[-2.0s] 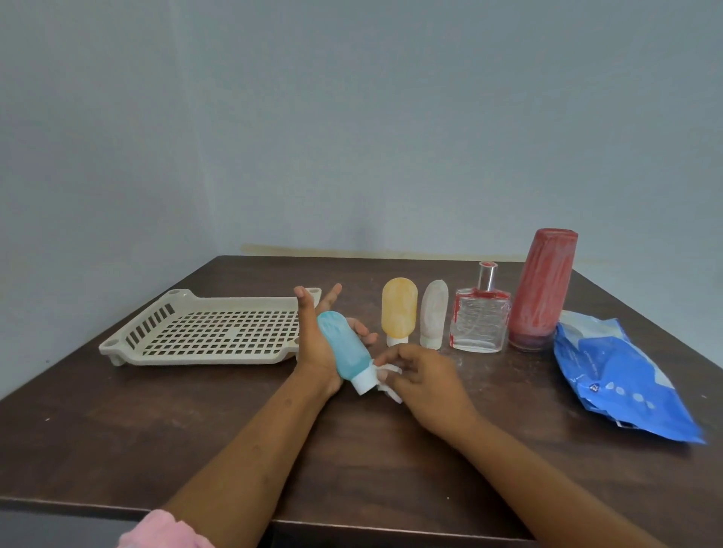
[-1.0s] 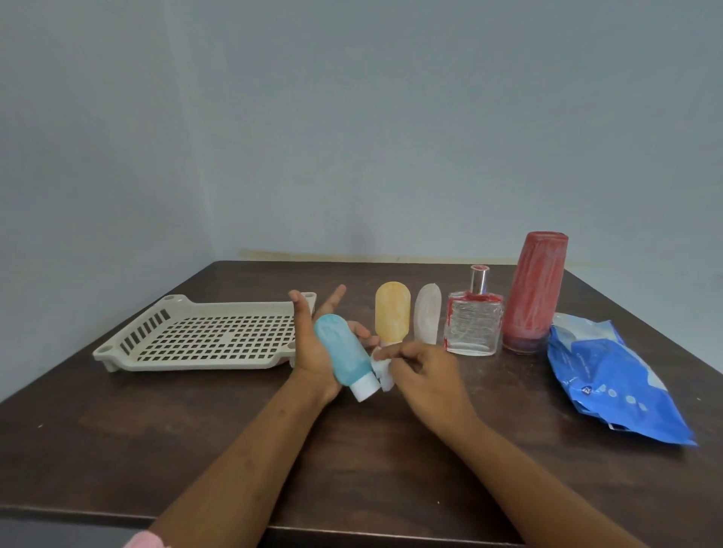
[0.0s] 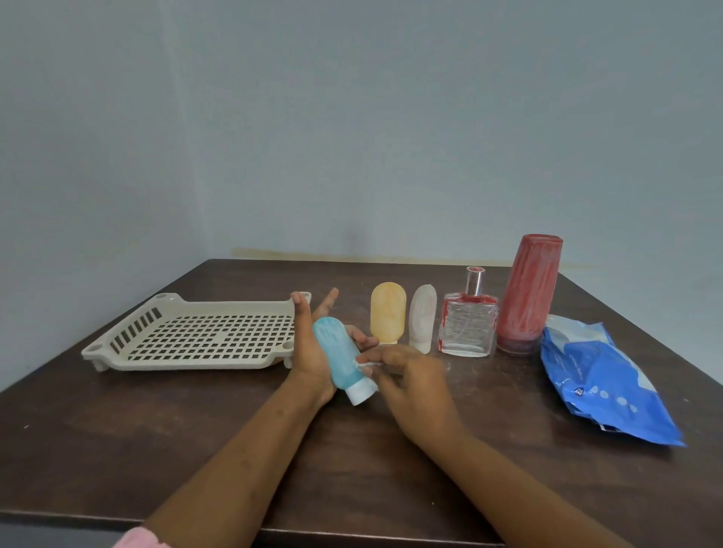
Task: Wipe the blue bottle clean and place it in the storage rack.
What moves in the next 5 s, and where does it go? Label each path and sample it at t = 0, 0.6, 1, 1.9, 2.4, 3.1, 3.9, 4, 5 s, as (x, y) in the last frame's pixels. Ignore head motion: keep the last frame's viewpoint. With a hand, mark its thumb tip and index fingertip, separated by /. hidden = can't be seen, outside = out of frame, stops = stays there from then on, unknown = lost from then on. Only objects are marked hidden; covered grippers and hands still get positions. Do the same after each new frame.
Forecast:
crumpled white wipe: (367, 366) (355, 371) (358, 369) (332, 395) (336, 399) (366, 358) (366, 354) (355, 357) (367, 360)
left hand: (306, 293)/(346, 289) (304, 294)/(344, 288) (304, 293)/(341, 289) (297, 290)/(330, 283) (298, 292)/(350, 328) (295, 293)/(320, 291) (291, 294)/(331, 290) stops
right hand: (369, 364)/(357, 354) (363, 370)/(348, 365) (362, 370)/(348, 363) (343, 387)/(341, 387) (341, 390)/(340, 385) (365, 354)/(359, 342) (360, 351)/(353, 340) (352, 357)/(342, 349) (349, 379)/(334, 370)

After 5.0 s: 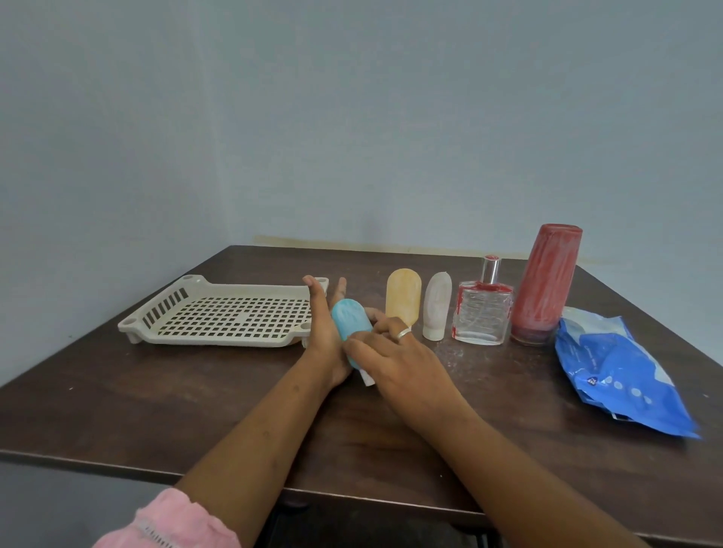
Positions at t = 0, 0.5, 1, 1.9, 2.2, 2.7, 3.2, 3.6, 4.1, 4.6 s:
blue squeeze bottle with white cap: (352, 328) (359, 342) (357, 340) (368, 335) (364, 337) (373, 348) (372, 348) (379, 357) (380, 362) (375, 365)
crumpled white wipe: (381, 342) (386, 344) (381, 334) (394, 340) (384, 340) (402, 326) (400, 331) (409, 325) (397, 318) (371, 331)
left hand: (308, 274)/(350, 275) (313, 274)/(353, 274) (310, 275)/(353, 273) (322, 280)/(362, 284) (318, 282)/(359, 286) (329, 283)/(381, 293) (329, 283)/(380, 290) (349, 284)/(401, 295) (358, 290)/(406, 303) (349, 283)/(412, 320)
right hand: (364, 358)/(349, 350) (389, 344)/(369, 330) (377, 335)/(369, 324) (366, 353)/(385, 326) (383, 336)/(377, 331) (402, 321)/(400, 316) (401, 327)/(394, 318) (412, 319)/(402, 310) (401, 313)/(386, 312) (368, 321)/(363, 307)

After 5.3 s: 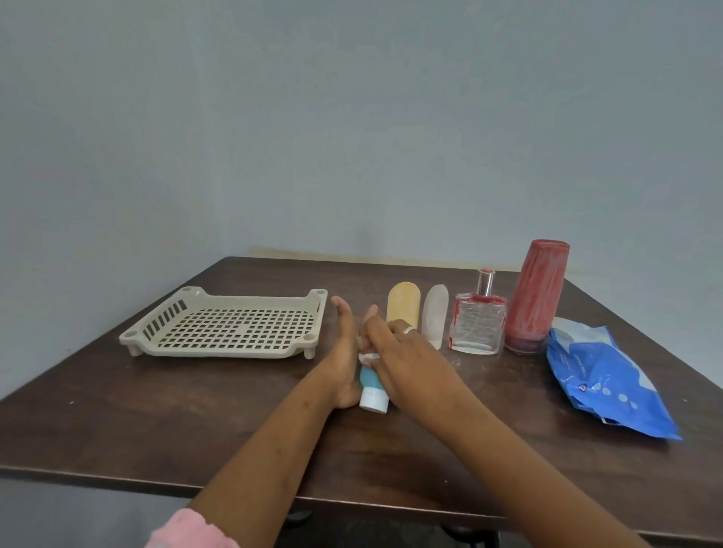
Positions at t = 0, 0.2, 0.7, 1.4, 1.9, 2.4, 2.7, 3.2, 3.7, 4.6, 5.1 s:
blue squeeze bottle with white cap: (372, 380) (368, 379) (379, 362) (375, 366) (378, 362) (382, 367) (384, 363) (377, 375) (389, 329) (385, 361) (385, 360)
crumpled white wipe: (367, 358) (368, 359) (387, 324) (381, 359) (388, 324) (379, 335) (381, 324) (371, 335) (369, 364) (411, 336) (404, 358)
left hand: (339, 296)/(402, 309) (339, 295)/(385, 305) (341, 298)/(390, 304) (340, 299)/(386, 303) (344, 296)/(386, 296) (354, 301)/(380, 287) (356, 300)/(382, 288) (358, 301)/(397, 310) (342, 293)/(373, 287) (384, 316)/(383, 286) (390, 311)/(402, 312)
right hand: (362, 348)/(360, 332) (365, 356)/(365, 340) (391, 318)/(380, 312) (391, 358)/(377, 354) (390, 318)/(377, 318) (376, 326)/(374, 320) (380, 312)/(380, 306) (382, 347)/(376, 312) (373, 379)/(365, 341) (407, 316)/(399, 316) (404, 343)/(401, 339)

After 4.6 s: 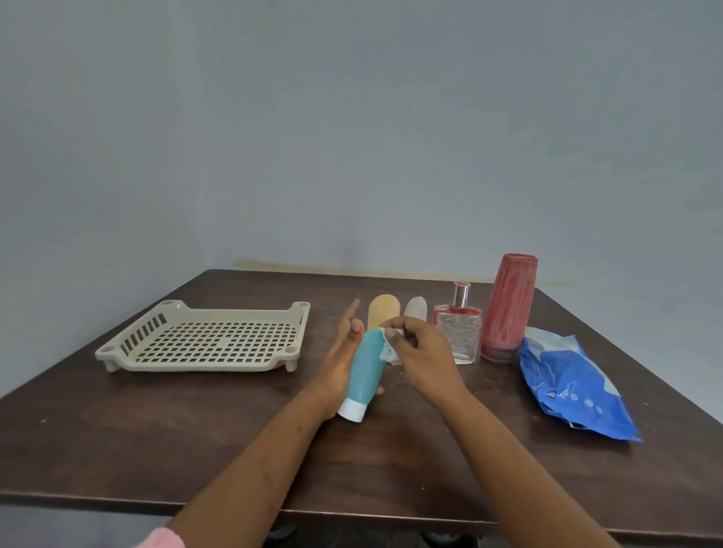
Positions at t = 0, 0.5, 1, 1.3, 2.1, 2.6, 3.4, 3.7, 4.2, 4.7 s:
blue squeeze bottle with white cap: (365, 372) (365, 371) (354, 361) (337, 346) (339, 347) (328, 341) (338, 334) (361, 359) (363, 376) (355, 378)
crumpled white wipe: (390, 347) (383, 369) (371, 362) (354, 362) (353, 388) (335, 382) (360, 383) (403, 354) (376, 345) (367, 369)
left hand: (363, 327)/(364, 299) (368, 323)/(381, 323) (351, 309)/(366, 307) (317, 298)/(337, 303) (308, 297)/(339, 308) (280, 302)/(332, 316) (372, 319)/(323, 296) (401, 368)/(352, 317) (352, 335)/(345, 308) (325, 328)/(333, 310)
right hand: (386, 328)/(378, 327) (384, 354)/(380, 350) (370, 351)/(372, 351) (355, 359)/(354, 351) (356, 379)/(341, 375) (340, 378)/(325, 374) (362, 370)/(360, 372) (401, 348)/(400, 335) (379, 348)/(366, 335) (368, 367)/(357, 356)

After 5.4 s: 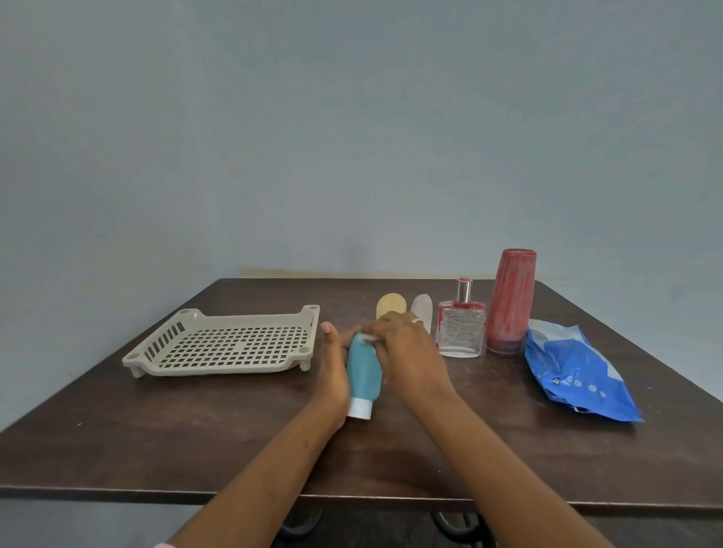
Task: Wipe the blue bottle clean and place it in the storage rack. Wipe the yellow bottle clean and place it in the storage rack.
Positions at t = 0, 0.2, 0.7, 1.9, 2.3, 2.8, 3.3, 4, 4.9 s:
blue squeeze bottle with white cap: (364, 374) (354, 379) (359, 364) (351, 372) (309, 357) (160, 322) (171, 333) stops
crumpled white wipe: (368, 337) (368, 350) (366, 385) (389, 392) (371, 362) (241, 388) (247, 388) (250, 387) (372, 370)
left hand: (329, 321)/(379, 333) (324, 320)/(371, 328) (327, 321)/(377, 325) (365, 365)/(357, 334) (311, 361)/(299, 318) (165, 327)/(132, 281) (168, 342)/(169, 285) (159, 345)/(172, 286) (380, 337)/(354, 284)
right hand: (372, 334)/(358, 327) (356, 364)/(342, 358) (371, 387)/(352, 370) (383, 388)/(381, 378) (367, 357)/(365, 350) (238, 388)/(229, 384) (247, 387)/(233, 384) (247, 386)/(238, 381) (374, 371)/(364, 360)

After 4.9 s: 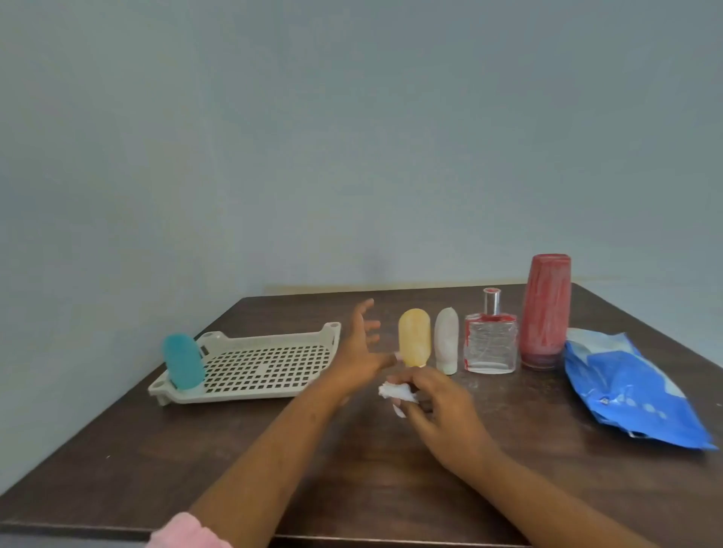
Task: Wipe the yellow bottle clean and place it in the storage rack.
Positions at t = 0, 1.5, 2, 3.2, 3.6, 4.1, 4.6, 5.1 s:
crumpled white wipe: (396, 394) (429, 391) (427, 392) (403, 399) (395, 403) (408, 394) (395, 399) (392, 403)
yellow squeeze bottle with white cap: (415, 338) (383, 378) (388, 375) (370, 379) (371, 378) (374, 379) (376, 378) (379, 372)
left hand: (404, 357)/(374, 301) (378, 336)/(394, 343) (376, 337)/(397, 339) (331, 326)/(381, 353) (338, 328)/(382, 352) (340, 328)/(379, 351) (351, 328)/(382, 351) (354, 327)/(384, 353)
right hand: (399, 396)/(387, 385) (422, 387)/(416, 383) (417, 394)/(415, 382) (393, 396)/(393, 385) (385, 400)/(385, 387) (399, 392)/(399, 380) (385, 396)/(379, 397) (382, 400)/(383, 392)

